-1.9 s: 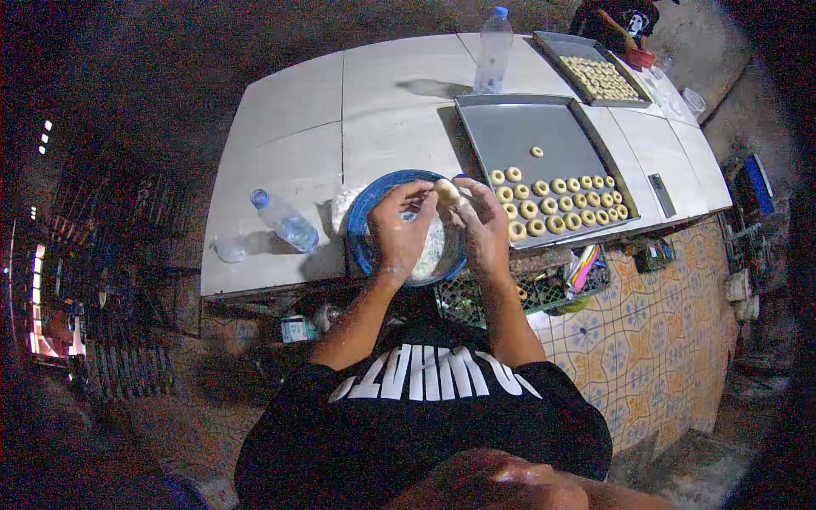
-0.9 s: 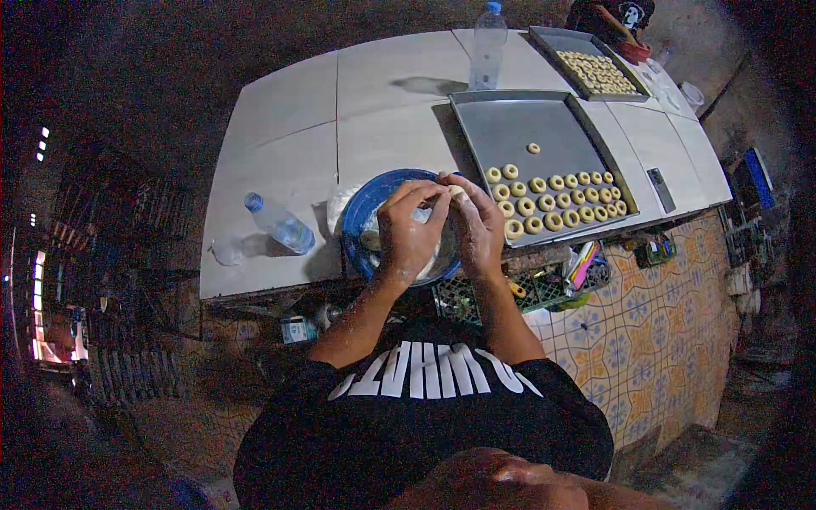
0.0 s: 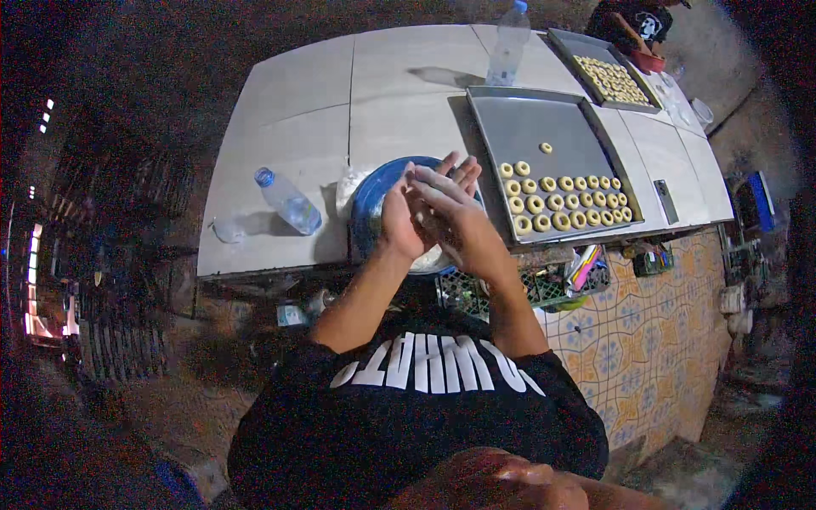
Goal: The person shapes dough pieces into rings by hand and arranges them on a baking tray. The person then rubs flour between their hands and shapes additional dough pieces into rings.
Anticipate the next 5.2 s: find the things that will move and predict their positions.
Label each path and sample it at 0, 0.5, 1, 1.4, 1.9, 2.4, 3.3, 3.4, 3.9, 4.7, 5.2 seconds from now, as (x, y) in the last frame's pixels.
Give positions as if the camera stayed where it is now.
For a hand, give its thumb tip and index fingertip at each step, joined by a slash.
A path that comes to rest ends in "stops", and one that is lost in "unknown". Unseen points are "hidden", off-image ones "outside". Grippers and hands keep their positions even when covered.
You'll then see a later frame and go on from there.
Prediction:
small pale dough piece: (447, 197) (408, 207) (419, 191) (412, 183) (394, 191) (413, 208) (540, 247) (557, 252) (585, 266) (557, 233) (528, 198)
left hand: (409, 163)/(457, 155) (380, 158)/(436, 147) (401, 149)/(447, 141) (391, 138)/(436, 133) (384, 149)/(425, 145) (401, 163)/(442, 162) (537, 199)/(568, 208) (557, 209)/(588, 218) (583, 229)/(612, 238) (553, 193)/(589, 200) (514, 155)/(554, 157)
right hand: (428, 218)/(415, 183) (418, 230)/(417, 208) (435, 215)/(427, 196) (433, 204)/(420, 194) (409, 213)/(402, 192) (421, 232)/(415, 211) (539, 276)/(546, 250) (557, 280)/(563, 257) (583, 288)/(589, 268) (562, 256)/(559, 237) (552, 222)/(548, 197)

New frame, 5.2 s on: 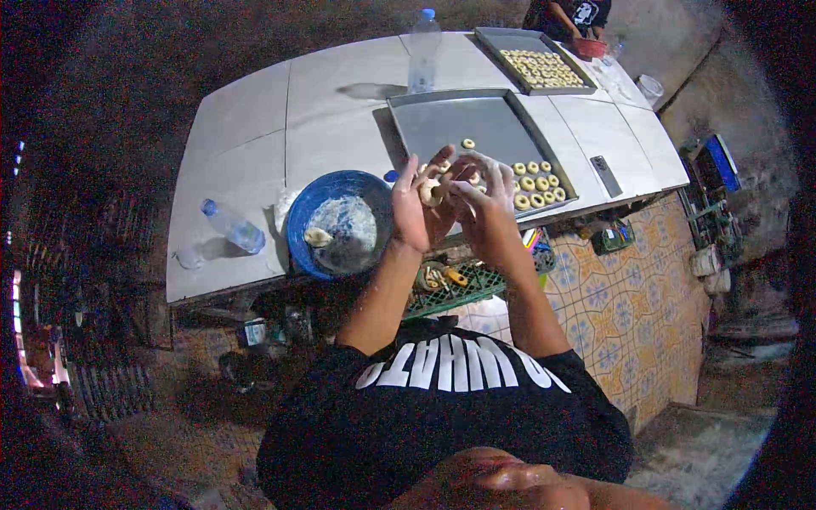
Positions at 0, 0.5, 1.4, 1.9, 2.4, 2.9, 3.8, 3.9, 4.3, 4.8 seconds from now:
small pale dough piece: (430, 193) (425, 180) (426, 190) (442, 194) (432, 190) (441, 196) (426, 201) (425, 197) (412, 193) (388, 207)
left hand: (412, 156)/(452, 150) (404, 147)/(447, 140) (403, 149)/(449, 139) (420, 155)/(458, 149) (416, 155)/(455, 154) (427, 157)/(466, 162) (411, 158)/(451, 156) (405, 152)/(445, 148) (390, 148)/(432, 145) (365, 169)/(402, 162)
right hand: (457, 211)/(447, 188) (440, 203)/(432, 184) (434, 214)/(435, 192) (436, 218)/(442, 196) (435, 221)/(438, 198) (440, 213)/(442, 199) (431, 220)/(436, 194) (441, 216)/(451, 189) (425, 217)/(432, 187) (391, 226)/(394, 208)

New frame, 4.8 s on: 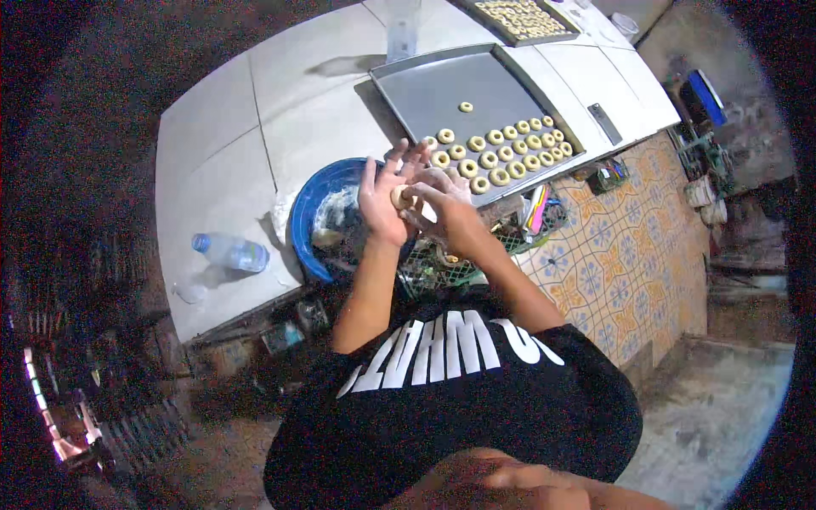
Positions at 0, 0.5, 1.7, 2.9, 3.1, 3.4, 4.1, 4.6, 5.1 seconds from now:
small pale dough piece: (402, 196) (421, 185) (485, 157) (452, 128) stops
left hand: (366, 158)/(407, 143) (381, 153)/(417, 135) (437, 141)/(451, 134) (428, 188)/(425, 186) (428, 186)/(428, 182) (419, 194)/(421, 191) stops
right hand: (409, 217)/(408, 196) (431, 204)/(427, 181) (489, 145)/(475, 149) (464, 134)/(454, 126) (456, 133)/(447, 125) (453, 135)/(445, 131) stops

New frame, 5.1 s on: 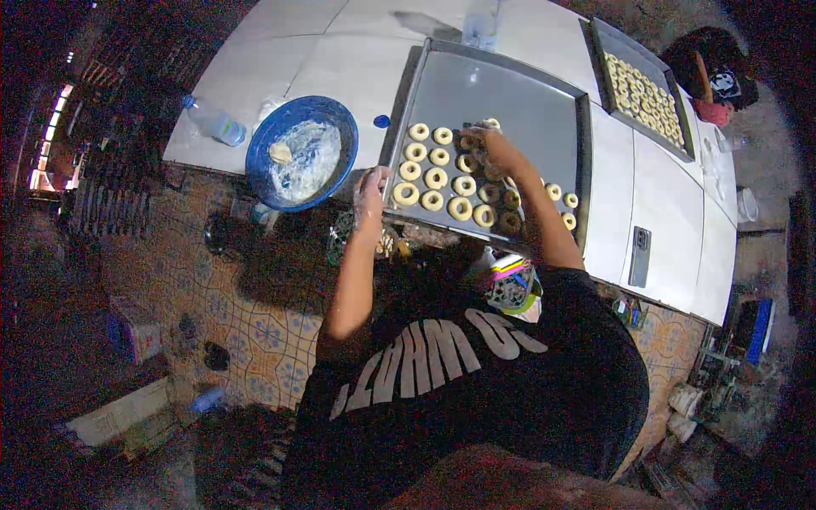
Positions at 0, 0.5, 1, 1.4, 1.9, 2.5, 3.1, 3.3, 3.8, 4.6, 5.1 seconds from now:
left hand: (379, 170)/(389, 172) (379, 169)/(390, 173) (379, 168)/(388, 172) (376, 171)/(387, 174) (381, 172)/(387, 176) (377, 170)/(385, 174) (376, 171)/(382, 174) (376, 172)/(382, 175) (359, 180)/(366, 180) (353, 126)/(358, 128) (434, 154)/(426, 132)
right hand: (469, 147)/(465, 140) (470, 151)/(465, 140) (480, 150)/(475, 135) (480, 153)/(473, 139) (480, 158)/(474, 146) (481, 161)/(470, 142) (476, 156)/(471, 135) (481, 150)/(472, 129) (512, 150)/(507, 127) (505, 168)/(507, 156) (482, 169)/(481, 146)

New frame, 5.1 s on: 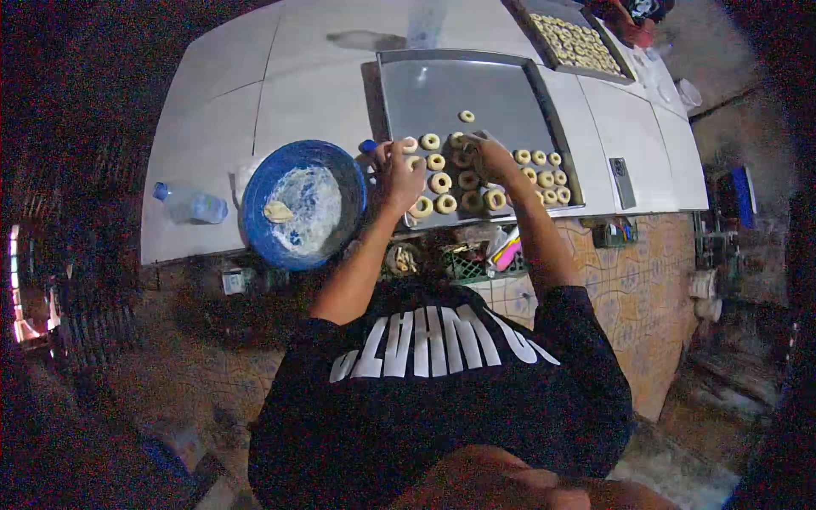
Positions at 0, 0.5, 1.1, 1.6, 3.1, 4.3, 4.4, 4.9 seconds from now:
left hand: (422, 163)/(408, 144) (412, 156)/(396, 144) (408, 156)/(393, 148) (402, 156)/(388, 148) (403, 159)/(391, 152) (405, 157)/(396, 155) (401, 158)/(391, 150) (397, 156)/(387, 151)
right hand: (466, 159)/(457, 139) (464, 147)/(451, 134) (463, 145)/(450, 129) (444, 143)/(445, 125) (451, 147)/(447, 141) (458, 146)/(448, 133) (463, 147)/(452, 133) (461, 149)/(453, 140)

